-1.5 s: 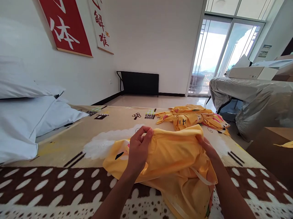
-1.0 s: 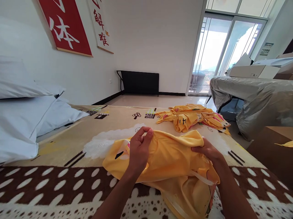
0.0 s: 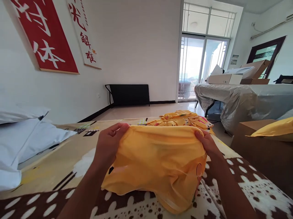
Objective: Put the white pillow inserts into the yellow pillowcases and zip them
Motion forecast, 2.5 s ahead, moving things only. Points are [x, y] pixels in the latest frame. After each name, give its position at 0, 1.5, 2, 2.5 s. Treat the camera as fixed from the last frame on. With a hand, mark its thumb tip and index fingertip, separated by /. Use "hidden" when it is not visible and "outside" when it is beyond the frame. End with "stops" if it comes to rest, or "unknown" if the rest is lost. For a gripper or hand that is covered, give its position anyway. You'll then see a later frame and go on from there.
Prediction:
yellow rabbit-print pillowcase: [158, 163] outside [186, 191] [194, 190]
left hand: [131, 125]/[129, 129] [177, 199]/[167, 183] [162, 180]/[150, 183] [151, 165]/[146, 174]
right hand: [194, 132]/[188, 132] [203, 156]/[201, 153] [228, 139]/[210, 124] [240, 133]/[237, 131]

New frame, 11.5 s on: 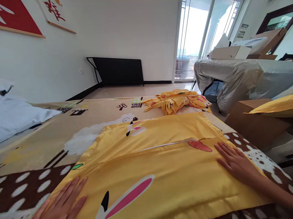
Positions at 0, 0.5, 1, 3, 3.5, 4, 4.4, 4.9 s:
right hand: [218, 160]/[215, 146] [173, 173]/[166, 158] [214, 154]/[210, 141] [214, 182]/[210, 163] [176, 180]/[171, 159] [217, 158]/[214, 144] [161, 134]/[160, 129] [192, 124]/[193, 119]

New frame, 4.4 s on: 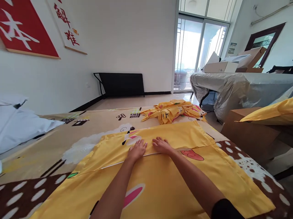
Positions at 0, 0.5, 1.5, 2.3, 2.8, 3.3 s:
left hand: [145, 143]/[143, 139] [103, 146]/[103, 142] [102, 139]/[103, 137] [147, 136]/[145, 132] stops
right hand: [154, 142]/[154, 138] [186, 132]/[187, 127] [188, 130]/[190, 126] [162, 134]/[162, 130] [175, 132]/[174, 128] [180, 132]/[179, 127]

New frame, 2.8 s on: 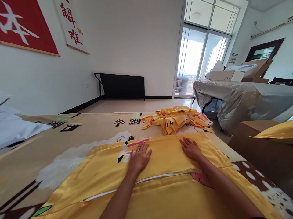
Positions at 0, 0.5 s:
right hand: [182, 146]/[181, 140] [188, 146]/[186, 139]

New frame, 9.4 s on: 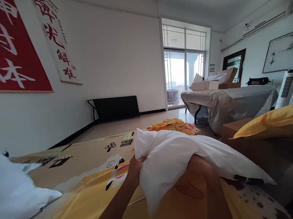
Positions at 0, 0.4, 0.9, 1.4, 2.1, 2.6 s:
white pillow insert: [183, 158] [178, 175] [166, 197] [167, 203] [176, 189] [167, 185]
left hand: [148, 157]/[146, 153] [141, 173]/[144, 168] [136, 195]/[147, 181] [136, 187]/[137, 176] [126, 191]/[122, 193] [122, 190]/[121, 193]

